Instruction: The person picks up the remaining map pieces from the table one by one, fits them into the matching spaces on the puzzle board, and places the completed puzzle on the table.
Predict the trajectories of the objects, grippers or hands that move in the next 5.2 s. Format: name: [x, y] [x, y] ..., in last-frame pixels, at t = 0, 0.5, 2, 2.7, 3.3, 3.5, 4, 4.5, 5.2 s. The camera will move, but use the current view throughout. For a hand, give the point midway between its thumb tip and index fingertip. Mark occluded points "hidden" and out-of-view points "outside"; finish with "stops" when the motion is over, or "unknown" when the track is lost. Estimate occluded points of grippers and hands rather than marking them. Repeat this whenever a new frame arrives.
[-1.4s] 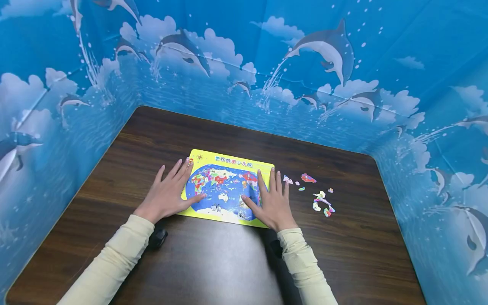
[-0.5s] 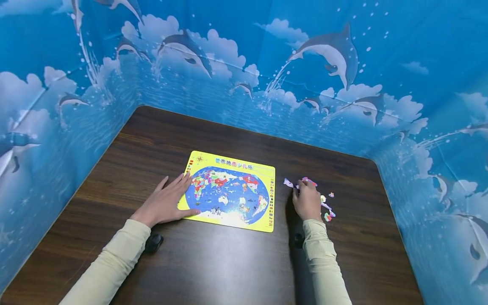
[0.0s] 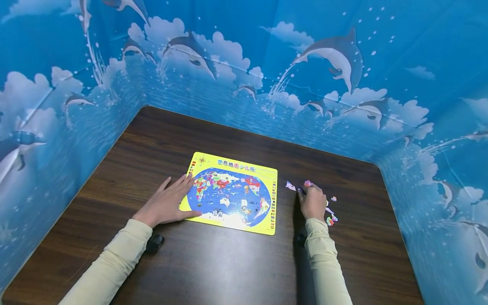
tiny pale pink map piece: [300, 189] [300, 189] [303, 186] [285, 183] [268, 181] [263, 179] [246, 177] stops
right hand: [295, 190] [295, 190] [295, 185] [278, 184] [262, 181] [258, 180] [244, 177] stops

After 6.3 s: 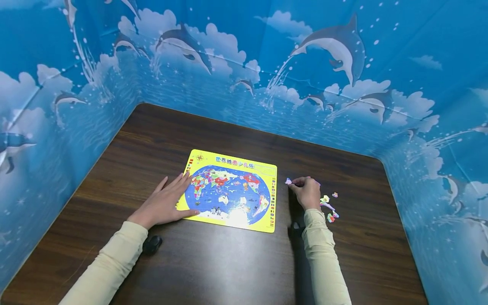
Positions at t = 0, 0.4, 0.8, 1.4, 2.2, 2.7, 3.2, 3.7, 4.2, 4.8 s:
lavender map piece: [289, 181] [290, 181] [283, 179] [263, 178] [269, 175] [264, 179] [258, 180] [255, 182] stops
right hand: [286, 184] [286, 183] [278, 181] [259, 178] [262, 175] [258, 177] [257, 180] [253, 182] stops

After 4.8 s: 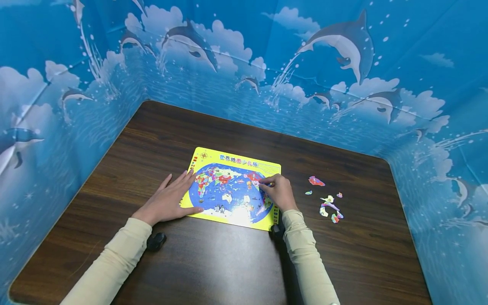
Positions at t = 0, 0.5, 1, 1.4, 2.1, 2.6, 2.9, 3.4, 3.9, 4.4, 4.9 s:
large red-pink map piece: [316, 181] [316, 181] [315, 180] [314, 181] [315, 180] [303, 173] [285, 172] [259, 176] [255, 177] stops
right hand: [254, 184] [300, 173] [309, 180] [310, 181] [311, 180] [299, 172] [284, 174] [260, 176] [256, 177] stops

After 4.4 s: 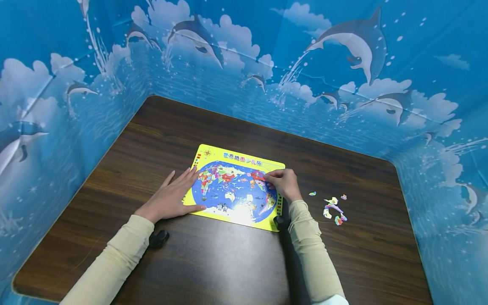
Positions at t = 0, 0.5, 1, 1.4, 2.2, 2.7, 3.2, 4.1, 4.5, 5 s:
small green map piece: [313, 193] [313, 193] [313, 193] [313, 193] hidden hidden [314, 193] [313, 191] [297, 188] [263, 187]
right hand: [259, 177] [259, 176] [257, 178] [255, 177] [288, 181] [290, 185] [309, 191] [310, 194] [294, 190] [261, 188]

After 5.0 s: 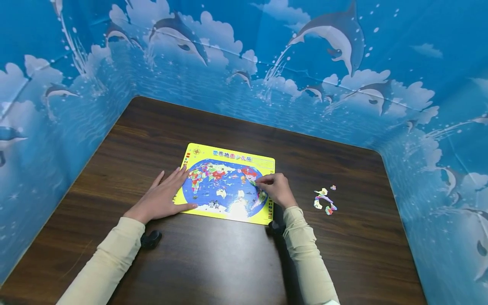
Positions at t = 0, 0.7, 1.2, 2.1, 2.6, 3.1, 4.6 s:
right hand: [251, 184] [249, 183] [247, 183] [257, 178] [285, 184] [326, 188] [324, 184]

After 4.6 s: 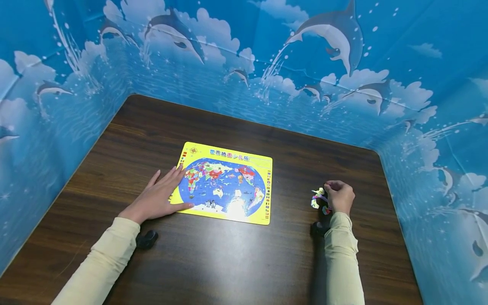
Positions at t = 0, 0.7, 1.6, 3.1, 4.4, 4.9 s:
small pink and yellow map piece: [327, 185] [295, 179] [267, 187] [258, 189] stops
right hand: [322, 184] [290, 179] [262, 187] [254, 189] [317, 194] [315, 195]

